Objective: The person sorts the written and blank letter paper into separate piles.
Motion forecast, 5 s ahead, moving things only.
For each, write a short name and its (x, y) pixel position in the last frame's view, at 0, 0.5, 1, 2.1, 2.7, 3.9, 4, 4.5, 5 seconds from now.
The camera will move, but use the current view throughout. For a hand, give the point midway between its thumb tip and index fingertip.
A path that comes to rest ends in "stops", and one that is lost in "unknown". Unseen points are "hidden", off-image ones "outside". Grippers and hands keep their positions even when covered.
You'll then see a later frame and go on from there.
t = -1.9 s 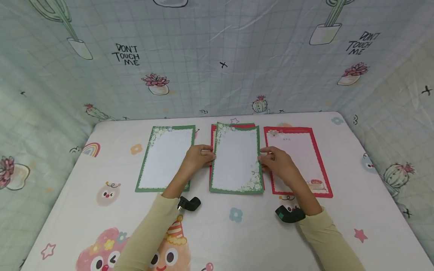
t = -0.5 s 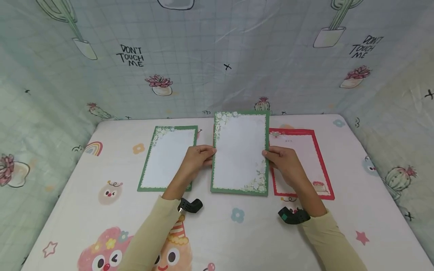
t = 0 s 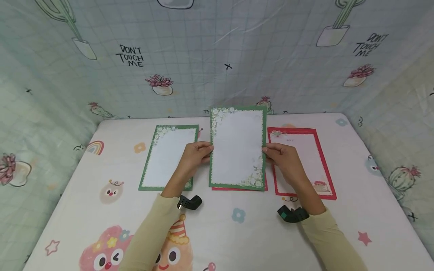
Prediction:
green-bordered blank letter paper: (237, 148) (240, 149) (238, 148) (233, 148) (229, 150) (214, 155) (214, 156) (209, 157) (206, 158)
left hand: (211, 147) (214, 148) (210, 148) (206, 148) (202, 149) (189, 156) (188, 157) (184, 158) (179, 160)
right hand: (261, 148) (266, 148) (263, 147) (259, 148) (254, 148) (239, 153) (238, 153) (233, 154) (229, 154)

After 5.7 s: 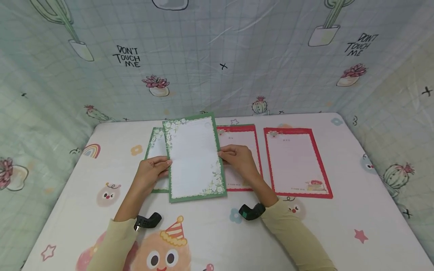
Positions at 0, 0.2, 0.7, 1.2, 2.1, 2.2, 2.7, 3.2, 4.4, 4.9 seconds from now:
green-bordered blank letter paper: (194, 158) (193, 158) (188, 159) (184, 159) (174, 161) (174, 161) (170, 159) stops
left hand: (168, 161) (167, 161) (162, 161) (157, 159) (152, 157) (151, 156) (147, 154) (143, 152) stops
right hand: (217, 152) (215, 152) (211, 155) (208, 158) (198, 164) (197, 164) (192, 160) (188, 156) (191, 154) (190, 152)

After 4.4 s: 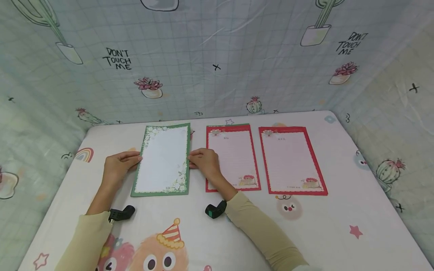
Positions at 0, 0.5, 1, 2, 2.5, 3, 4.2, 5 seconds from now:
left hand: (137, 155) (138, 154) (138, 155) (156, 159) (174, 163) (193, 162) (204, 151) (205, 152)
right hand: (186, 156) (185, 154) (185, 154) (229, 156) (257, 158) (259, 159) (253, 154) (252, 154)

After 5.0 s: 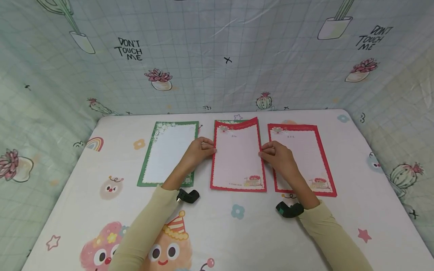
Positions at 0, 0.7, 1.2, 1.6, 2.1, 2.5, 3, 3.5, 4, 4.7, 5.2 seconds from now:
red-bordered written letter paper: (237, 155) (237, 152) (237, 151) (238, 150) (241, 149) (242, 148) (246, 148) (248, 149) (254, 150) (275, 152) (285, 153)
left hand: (213, 148) (212, 146) (211, 146) (213, 145) (215, 143) (216, 143) (219, 144) (222, 145) (227, 147) (246, 147) (255, 146)
right hand: (260, 152) (261, 150) (261, 150) (261, 150) (265, 149) (267, 147) (270, 146) (273, 145) (280, 147) (303, 149) (315, 150)

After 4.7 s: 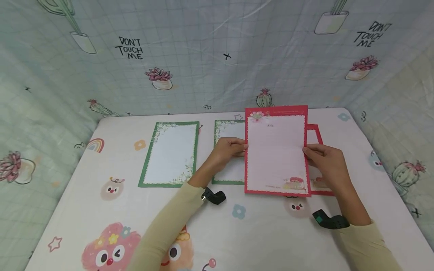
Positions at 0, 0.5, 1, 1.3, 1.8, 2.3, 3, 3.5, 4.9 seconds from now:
red-bordered written letter paper: (277, 151) (286, 151) (290, 151) (294, 151) (298, 150) (301, 149) (301, 151) (301, 152) (300, 156)
left hand: (247, 145) (256, 144) (260, 145) (263, 144) (268, 146) (271, 146) (272, 146) (273, 147) (272, 150)
right hand: (305, 146) (317, 147) (322, 149) (326, 149) (329, 147) (331, 144) (334, 146) (330, 147) (327, 149)

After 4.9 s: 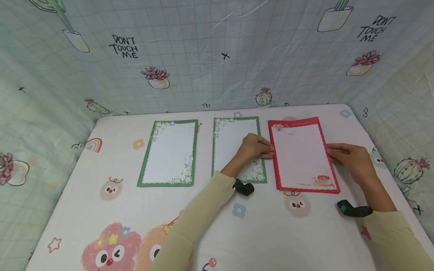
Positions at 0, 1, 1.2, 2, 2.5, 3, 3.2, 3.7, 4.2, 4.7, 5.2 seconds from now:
left hand: (272, 148) (229, 143) (216, 144) (205, 142) (205, 141) (211, 143) (211, 143) (210, 144) (213, 146) stops
right hand: (328, 147) (313, 149) (301, 149) (271, 148) (264, 146) (262, 147) (262, 148) (261, 148) (260, 149) (261, 151) (262, 148)

